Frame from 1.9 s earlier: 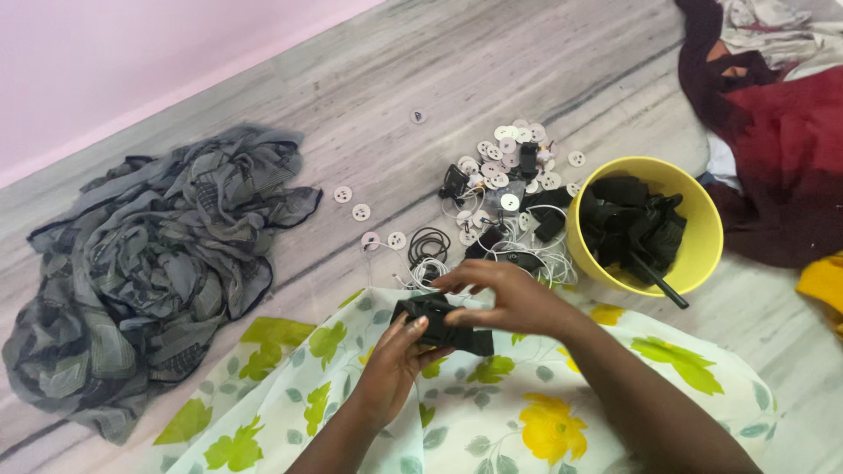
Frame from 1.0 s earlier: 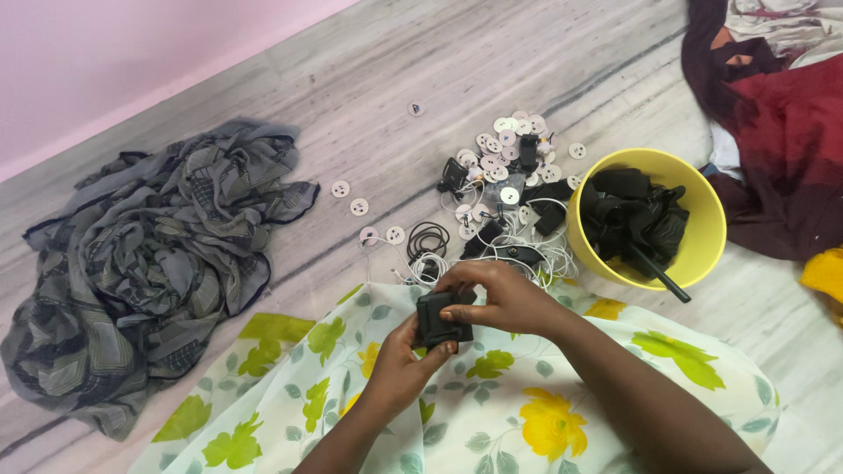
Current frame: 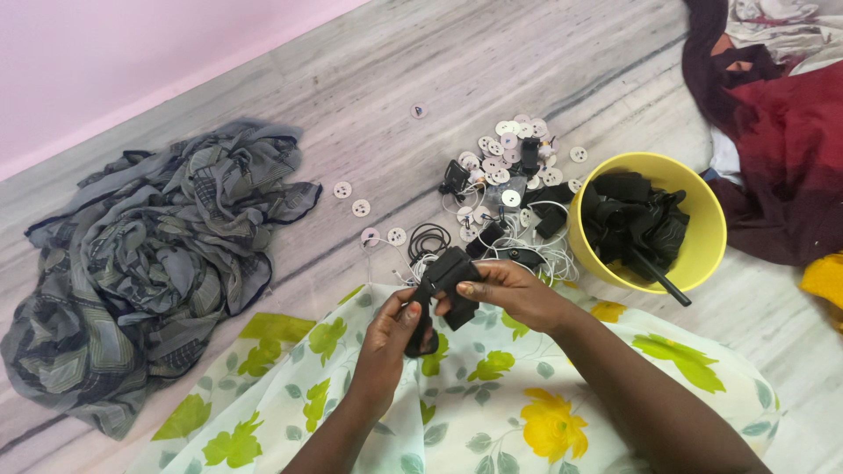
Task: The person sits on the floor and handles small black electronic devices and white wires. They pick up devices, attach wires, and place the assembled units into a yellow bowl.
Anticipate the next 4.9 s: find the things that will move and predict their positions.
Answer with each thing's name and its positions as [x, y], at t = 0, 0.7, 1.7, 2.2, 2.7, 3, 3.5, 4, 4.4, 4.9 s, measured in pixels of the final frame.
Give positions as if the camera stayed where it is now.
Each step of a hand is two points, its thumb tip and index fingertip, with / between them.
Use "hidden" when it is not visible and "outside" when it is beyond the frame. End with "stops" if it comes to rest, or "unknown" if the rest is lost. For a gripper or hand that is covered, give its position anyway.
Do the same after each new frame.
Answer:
black strap with plastic mount: [445, 287] [444, 275] [440, 291] [430, 306] [473, 286] [476, 277] [466, 273] [470, 285] [480, 274] [479, 276]
left hand: [416, 308]/[430, 299] [422, 315]/[411, 284] [428, 326]/[445, 312] [433, 326]/[448, 316] [469, 365]/[483, 372] [440, 339]/[457, 341] [459, 337]/[414, 289] [447, 331]/[430, 306] [448, 332]/[430, 285] [455, 336]/[457, 321]
right hand: [463, 290]/[443, 293] [485, 267]/[458, 258] [453, 315]/[444, 306] [436, 305]/[432, 315] [474, 263]/[466, 256] [486, 242]/[471, 230] [464, 289]/[445, 266] [475, 295]/[452, 260] [485, 273]/[466, 245] [489, 266]/[470, 241]

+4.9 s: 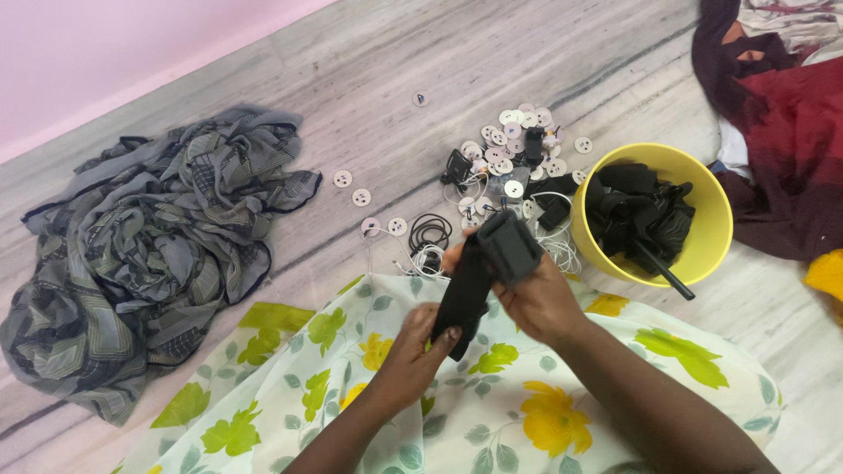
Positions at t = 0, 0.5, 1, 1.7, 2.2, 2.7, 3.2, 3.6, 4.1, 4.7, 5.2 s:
black strap with plastic mount: [482, 270] [494, 250] [481, 262] [468, 265] [477, 260] [473, 264] [466, 267] [457, 279] [442, 301] [427, 306] [431, 289]
left hand: [457, 330]/[460, 315] [455, 354]/[488, 327] [468, 364]/[482, 336] [441, 322]/[451, 325] [455, 321]/[463, 325] [462, 326]/[473, 308] [454, 334]/[447, 314] [441, 314]/[437, 310] [430, 314]/[433, 313] [411, 309]/[402, 289] [400, 298]/[402, 290]
right hand: [493, 259]/[474, 234] [499, 218]/[485, 203] [483, 233]/[466, 224] [471, 251]/[456, 239] [478, 240]/[460, 230] [475, 244]/[458, 233] [468, 263]/[449, 255] [460, 284]/[442, 267] [447, 319]/[419, 277] [439, 346]/[409, 289] [443, 306]/[418, 265]

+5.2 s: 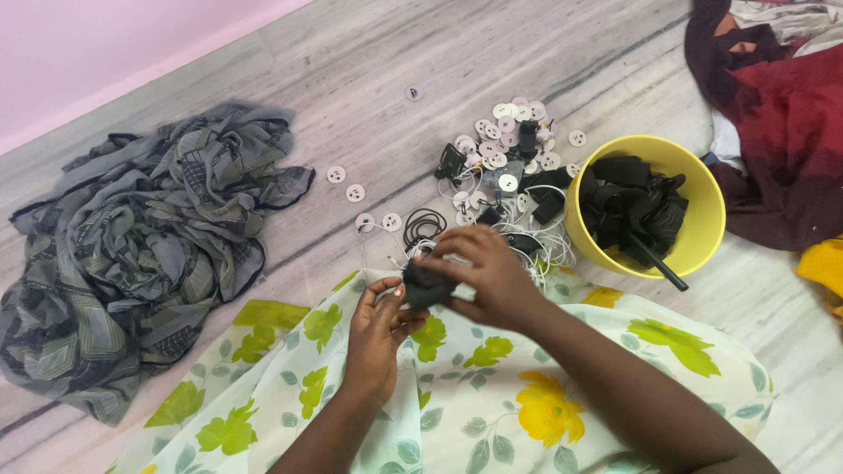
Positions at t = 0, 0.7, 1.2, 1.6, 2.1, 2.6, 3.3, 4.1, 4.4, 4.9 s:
black strap with plastic mount: [427, 283] [657, 196] [657, 196] [657, 196] hidden hidden hidden hidden hidden hidden
black phone clamp with screw knob: [522, 242] [522, 242] [514, 246] [505, 245] [471, 267] [447, 310] [438, 318] [445, 300] stops
left hand: [396, 293]/[398, 285] [407, 300]/[414, 299] [413, 307]/[421, 308] [418, 314]/[424, 318] [423, 314]/[424, 306] [437, 330]/[416, 318] [395, 304]/[400, 351] [423, 321]/[407, 306] [403, 303]/[411, 307] [410, 305]/[409, 307]
right hand: [439, 301]/[414, 259] [717, 177]/[715, 142] [514, 259]/[500, 247] [514, 259]/[501, 231] [483, 287]/[460, 260] [461, 332]/[429, 302] [447, 333]/[420, 304] [455, 323]/[425, 289] stops

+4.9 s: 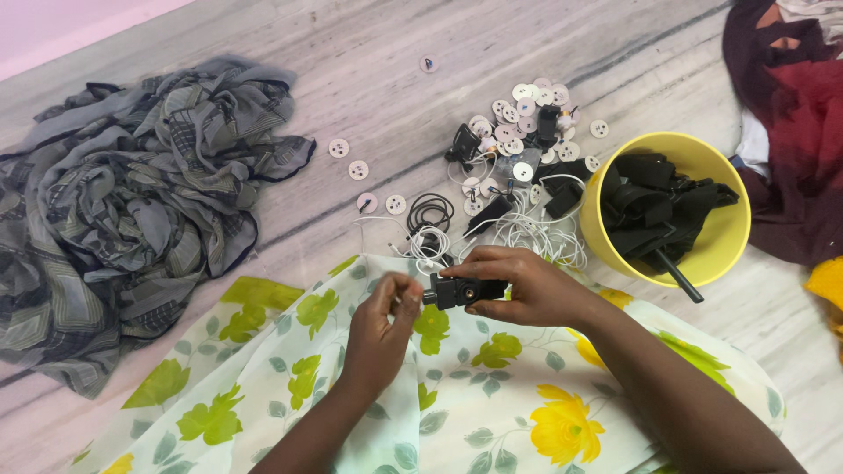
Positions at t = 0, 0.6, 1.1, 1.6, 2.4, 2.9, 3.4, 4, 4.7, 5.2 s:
black phone clamp with screw knob: [465, 291] [461, 296] [466, 285] [460, 297] [467, 286] [466, 287] [467, 288] [448, 282] [450, 264] [453, 267]
left hand: [420, 290]/[418, 292] [414, 290]/[420, 321] [430, 295]/[422, 287] [409, 286]/[409, 330] [399, 276]/[412, 284] [425, 305]/[414, 291] [432, 303]/[424, 295] [385, 272]/[396, 310] [396, 291]/[394, 267] [381, 288]/[387, 272]
right hand: [472, 313]/[444, 275] [467, 316]/[438, 281] [472, 309]/[443, 270] [468, 316]/[441, 280] [474, 309]/[446, 272] [474, 309]/[445, 272] [474, 307]/[447, 272] [490, 317]/[455, 260] [496, 271]/[475, 245] [500, 273]/[477, 247]

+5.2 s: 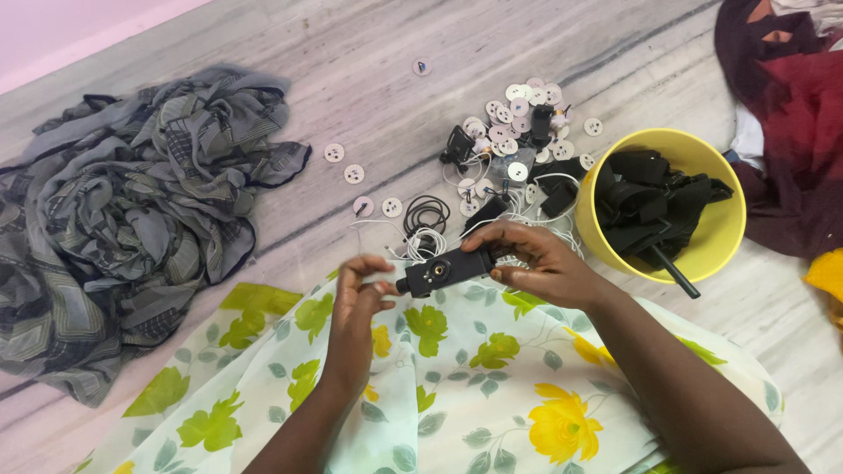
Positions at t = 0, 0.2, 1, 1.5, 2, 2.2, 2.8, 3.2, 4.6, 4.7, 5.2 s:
black phone clamp with screw knob: [448, 270] [445, 272] [449, 274] [451, 267] [452, 273] [454, 273] [455, 277] [454, 277] [439, 279] [446, 278] [680, 191]
left hand: [376, 292]/[382, 276] [401, 284]/[411, 287] [408, 296]/[410, 285] [403, 311]/[381, 266] [389, 287]/[407, 285] [418, 308]/[411, 286] [418, 294]/[428, 288] [418, 288]/[433, 296] [398, 293]/[398, 315] [407, 295]/[407, 317] [446, 321]/[437, 304]
right hand: [494, 274]/[471, 249] [492, 277]/[469, 251] [495, 274]/[471, 250] [500, 270]/[474, 245] [498, 275]/[475, 250] [502, 274]/[477, 249] [500, 275]/[477, 251] [502, 276]/[476, 255] [464, 289]/[447, 253] [469, 274]/[456, 242] [655, 183]/[696, 152]

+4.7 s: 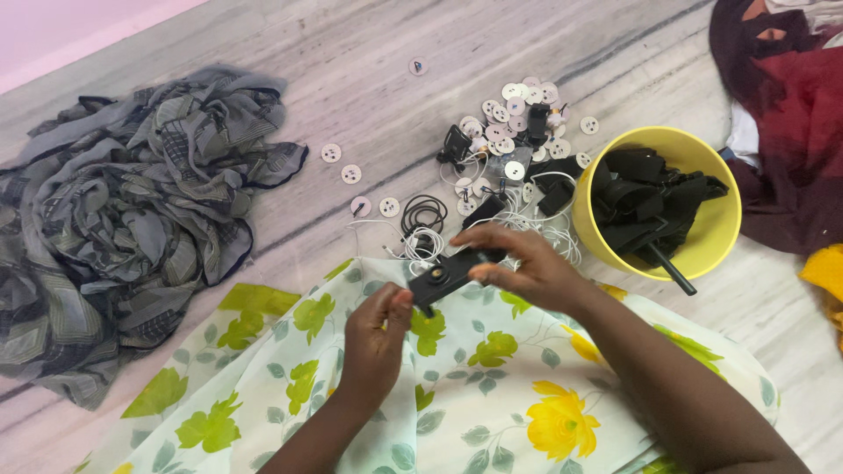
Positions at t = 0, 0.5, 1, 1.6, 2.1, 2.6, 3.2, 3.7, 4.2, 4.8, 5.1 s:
black phone clamp with screw knob: [448, 276] [684, 193] [676, 197] stops
black phone clamp with screw knob: [481, 213] [481, 213] [485, 213] [493, 210] [457, 242] [440, 275] [445, 285] [445, 292] [448, 279] stops
left hand: [409, 294]/[408, 315] [447, 320]/[438, 303] [454, 335]/[448, 320] [456, 339]/[452, 324] [453, 326]/[431, 298] [416, 307]/[413, 297] [405, 302]/[408, 302] [389, 292]/[406, 323] [405, 296]/[394, 268] [403, 290]/[406, 289] [389, 280]/[403, 279]
right hand: [471, 274]/[458, 242] [658, 184]/[699, 154] [508, 237]/[485, 210] [513, 230]/[508, 217] [467, 257]/[465, 247] [457, 292]/[448, 274] [470, 297]/[454, 262] [468, 304]/[451, 261] [467, 292]/[455, 252] stops

